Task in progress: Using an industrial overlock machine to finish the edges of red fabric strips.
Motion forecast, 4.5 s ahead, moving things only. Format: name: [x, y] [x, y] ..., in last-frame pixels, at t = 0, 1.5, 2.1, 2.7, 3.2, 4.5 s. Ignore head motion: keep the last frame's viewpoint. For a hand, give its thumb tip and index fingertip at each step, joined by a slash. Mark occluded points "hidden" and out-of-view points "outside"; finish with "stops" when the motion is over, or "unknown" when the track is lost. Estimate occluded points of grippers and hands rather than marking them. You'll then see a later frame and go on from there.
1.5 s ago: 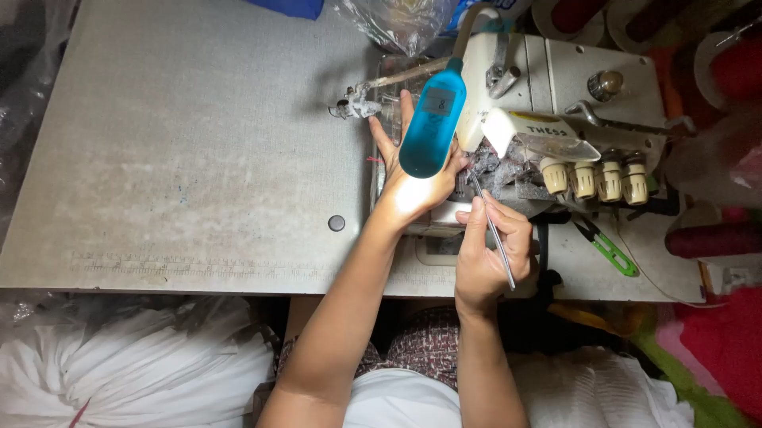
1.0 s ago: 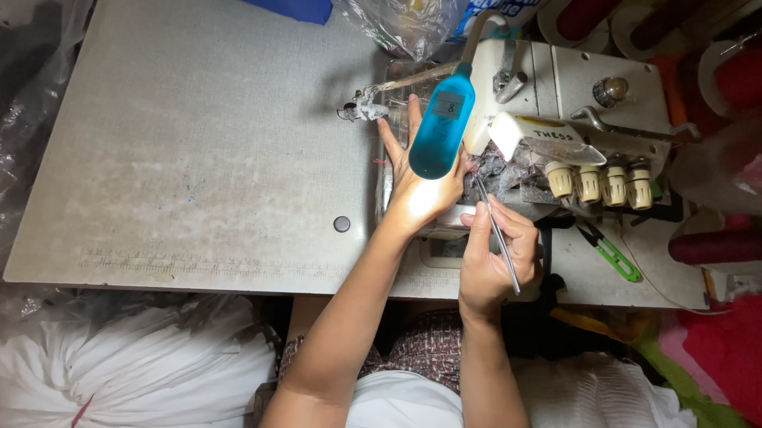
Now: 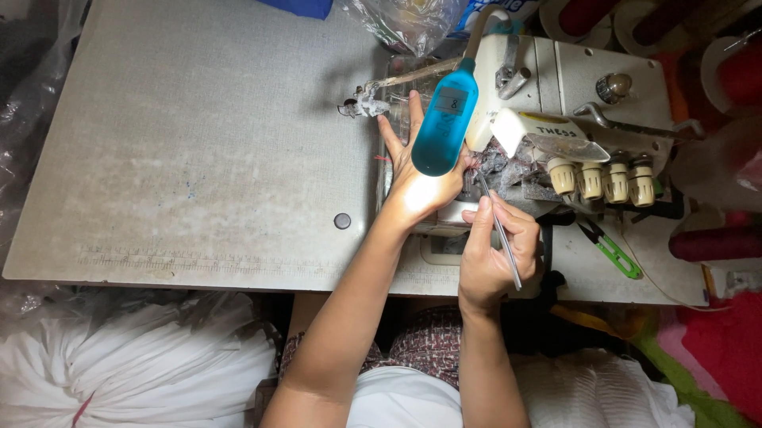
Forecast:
metal tweezers: [500, 232] [499, 231] [524, 254] [517, 229] [494, 227] [402, 214]
red thread: [382, 158] hidden [393, 162] [450, 183] hidden [359, 158]
left hand: [474, 161]/[459, 117] [446, 152]/[434, 103] [355, 140]/[361, 147] [412, 160]/[418, 119] [430, 186]/[416, 142] [357, 191]/[348, 192]
right hand: [486, 200]/[490, 210] [485, 203]/[493, 208] [508, 223]/[516, 231] [497, 202]/[510, 209] [462, 203]/[478, 208] [385, 210]/[428, 218]

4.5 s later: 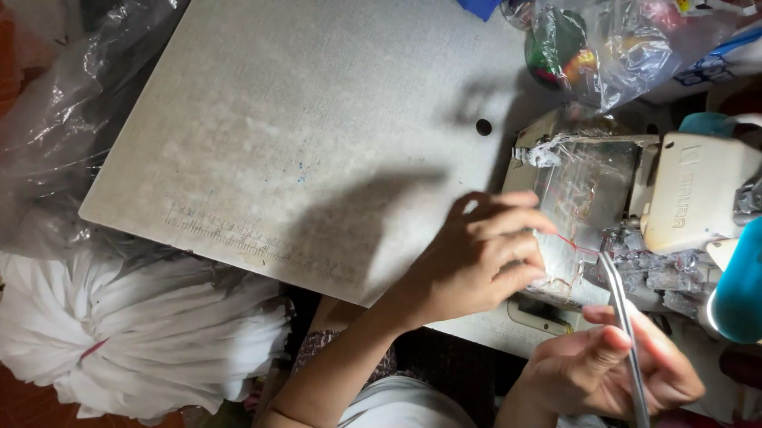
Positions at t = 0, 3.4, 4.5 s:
metal tweezers: [626, 339] hidden outside
red thread: [571, 244] [659, 288] [622, 269]
left hand: [540, 269]/[528, 267] [637, 336]/[645, 293] [626, 372]/[619, 345]
right hand: [626, 339]/[646, 348] outside/[645, 427] outside

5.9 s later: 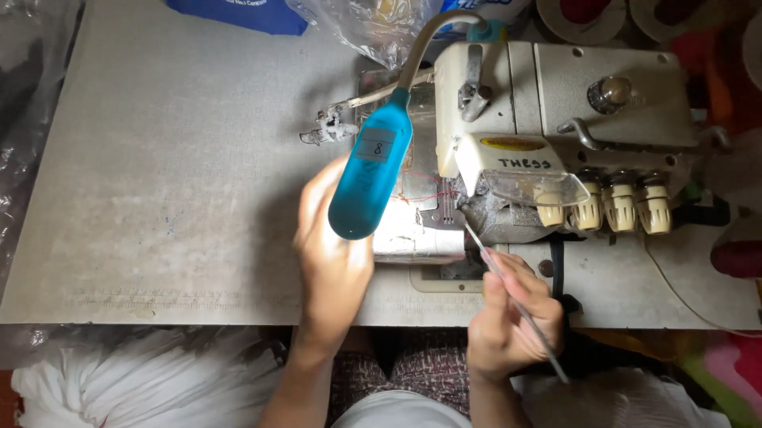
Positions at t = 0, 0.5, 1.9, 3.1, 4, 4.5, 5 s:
metal tweezers: [516, 302] [487, 277] [488, 272] [494, 272] stops
red thread: [429, 196] [455, 187] stops
left hand: [358, 204]/[357, 165] [445, 178]/[450, 177] [446, 178]/[444, 183] [445, 180]/[443, 188] [448, 181]/[452, 189] stops
right hand: [490, 273]/[505, 281] [464, 240]/[472, 248] [467, 232]/[475, 235] [471, 231]/[479, 234] stops

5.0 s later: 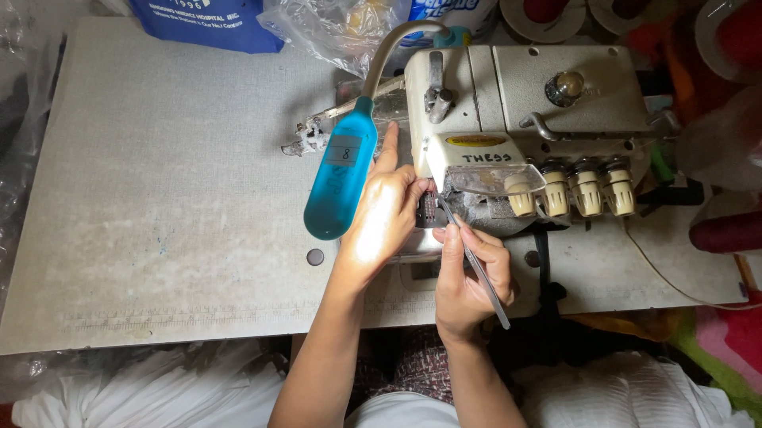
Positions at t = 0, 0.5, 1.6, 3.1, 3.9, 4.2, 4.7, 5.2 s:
left hand: [424, 180]/[430, 188] [425, 181]/[429, 188] [415, 177]/[420, 181] [416, 175]/[418, 178] [423, 176]/[426, 193] stops

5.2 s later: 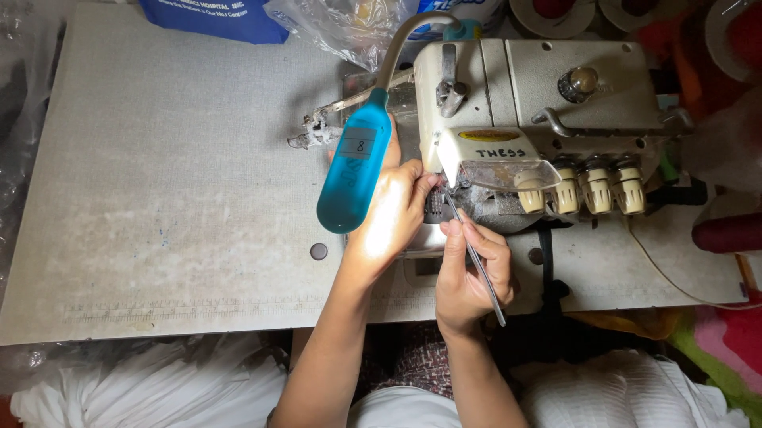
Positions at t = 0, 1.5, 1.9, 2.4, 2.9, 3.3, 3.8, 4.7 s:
metal tweezers: [476, 260] [484, 260] [482, 259] [483, 264] [483, 261] [481, 258] [479, 258] [638, 318]
red thread: [439, 183] [438, 183] [439, 184] [438, 183] [440, 183] [440, 183] [442, 182] [385, 196]
left hand: [431, 171]/[430, 191] [427, 172]/[430, 190] [427, 173]/[430, 191] [426, 166]/[425, 187] [430, 169]/[427, 189] [432, 170]/[428, 191] [436, 175]/[427, 188] [293, 216]/[305, 200]
right hand: [453, 223]/[459, 228] [460, 221]/[462, 230] [460, 221]/[463, 228] [460, 224]/[462, 233] [463, 223]/[466, 230] [459, 220]/[462, 227] [458, 220]/[462, 225] [608, 297]/[632, 307]

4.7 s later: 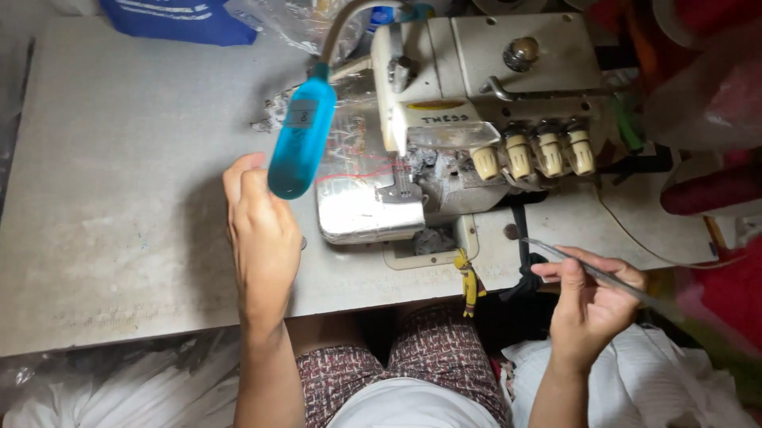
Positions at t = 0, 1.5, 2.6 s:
metal tweezers: [601, 275] [561, 206] hidden
red thread: [351, 177] [385, 164] [390, 158]
left hand: [262, 203]/[272, 187] [363, 157]/[349, 161] [380, 188]/[375, 144]
right hand: [573, 259]/[596, 266] [533, 199]/[562, 194] [611, 262]/[619, 265]

